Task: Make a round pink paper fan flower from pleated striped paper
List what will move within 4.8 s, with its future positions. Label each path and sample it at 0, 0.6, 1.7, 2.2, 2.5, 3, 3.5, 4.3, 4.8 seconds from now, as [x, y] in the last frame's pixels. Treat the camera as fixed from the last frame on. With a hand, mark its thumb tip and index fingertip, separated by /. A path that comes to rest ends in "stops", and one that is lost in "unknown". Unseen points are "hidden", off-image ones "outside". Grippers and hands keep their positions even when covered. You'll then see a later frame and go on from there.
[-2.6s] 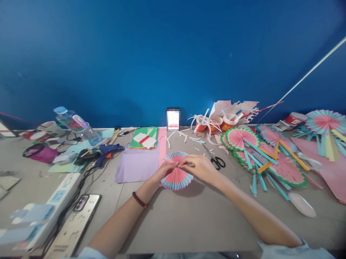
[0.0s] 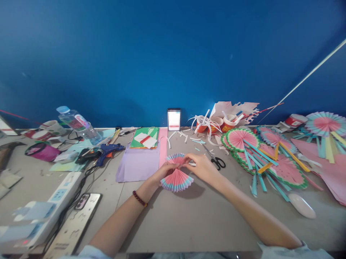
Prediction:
pink and blue pleated paper fan: [177, 170] [176, 171] [180, 168] [181, 170] [181, 172] [181, 174] [180, 175] [179, 179] [179, 179]
left hand: [181, 165]/[184, 165] [182, 166]/[180, 172] [179, 159]/[175, 158] [184, 164]/[176, 158] [184, 165]/[179, 160] [185, 165]/[184, 161] [186, 166]/[186, 161] [188, 169]/[189, 164] [187, 169]/[189, 165]
right hand: [187, 164]/[182, 163] [187, 164]/[187, 159] [189, 160]/[191, 156] [189, 159]/[190, 155] [187, 160]/[189, 157] [189, 160]/[187, 161] [189, 160]/[188, 162] [191, 163]/[190, 164] [191, 162]/[193, 162]

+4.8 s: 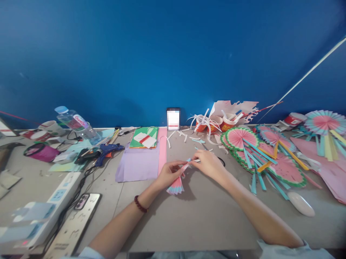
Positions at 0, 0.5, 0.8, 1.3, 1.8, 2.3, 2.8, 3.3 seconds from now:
pink and blue pleated paper fan: [179, 178] [178, 179] [178, 179] [177, 178] [181, 164] [183, 156] [183, 156] [179, 152]
left hand: [187, 168]/[189, 164] [187, 170]/[190, 166] [187, 171]/[190, 165] [185, 171]/[184, 154] [186, 167]/[184, 154] [182, 156]/[187, 150] [181, 156]/[187, 150] [184, 154]/[185, 149]
right hand: [191, 161]/[192, 162] [194, 161]/[194, 164] [194, 160]/[194, 162] [191, 160]/[188, 160] [190, 159]/[186, 158] [190, 159]/[185, 153] [189, 160]/[189, 159] [188, 154]/[187, 156]

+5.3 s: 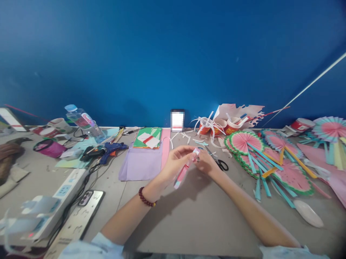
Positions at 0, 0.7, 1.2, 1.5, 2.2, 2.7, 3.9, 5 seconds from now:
pink and blue pleated paper fan: [186, 168] [189, 167] [191, 159] [191, 156] [190, 152] stops
left hand: [197, 154]/[196, 150] [193, 152]/[192, 147] [196, 157]/[195, 159] [193, 156]/[194, 157] [192, 154]/[193, 156] [191, 155]/[194, 162] [192, 154]/[194, 154] [194, 154]/[193, 157]

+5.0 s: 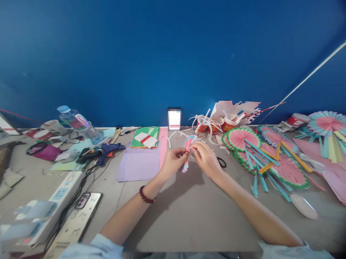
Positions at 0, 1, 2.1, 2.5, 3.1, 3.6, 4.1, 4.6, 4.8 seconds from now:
pink and blue pleated paper fan: [188, 152] [187, 152] [186, 153] [186, 153] [188, 153] [188, 151] [180, 147] [182, 151] [184, 153]
left hand: [191, 152]/[191, 155] [191, 152]/[191, 153] [189, 153]/[189, 154] [190, 153]/[190, 154] [191, 153]/[191, 155] [188, 149]/[189, 152] [182, 143]/[181, 146] [185, 146]/[184, 151] [187, 149]/[185, 154]
right hand: [194, 149]/[190, 150] [193, 152]/[187, 151] [215, 133]/[215, 133] [211, 142]/[206, 141] [190, 151]/[195, 141] [193, 149]/[189, 148] [193, 149]/[192, 146] [195, 150]/[192, 152] [196, 149]/[192, 150]

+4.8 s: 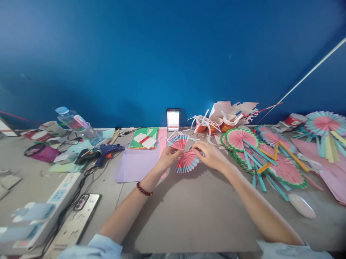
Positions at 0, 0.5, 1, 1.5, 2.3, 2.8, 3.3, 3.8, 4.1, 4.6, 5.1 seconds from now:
left hand: [186, 149]/[183, 155] [184, 150]/[182, 154] [181, 147]/[179, 151] [181, 149]/[180, 154] [185, 154]/[182, 157] [184, 155]/[180, 157] [183, 156]/[180, 158] [184, 156]/[180, 158] [183, 157]/[181, 159] [181, 153]/[179, 157] [181, 152]/[179, 155]
right hand: [195, 149]/[191, 151] [194, 148]/[192, 150] [197, 148]/[192, 147] [197, 150]/[193, 150] [196, 147]/[194, 142] [195, 146]/[195, 143] [194, 147]/[194, 145] [194, 147]/[194, 146] [194, 148]/[194, 147] [195, 149]/[196, 147] [194, 150]/[193, 147]

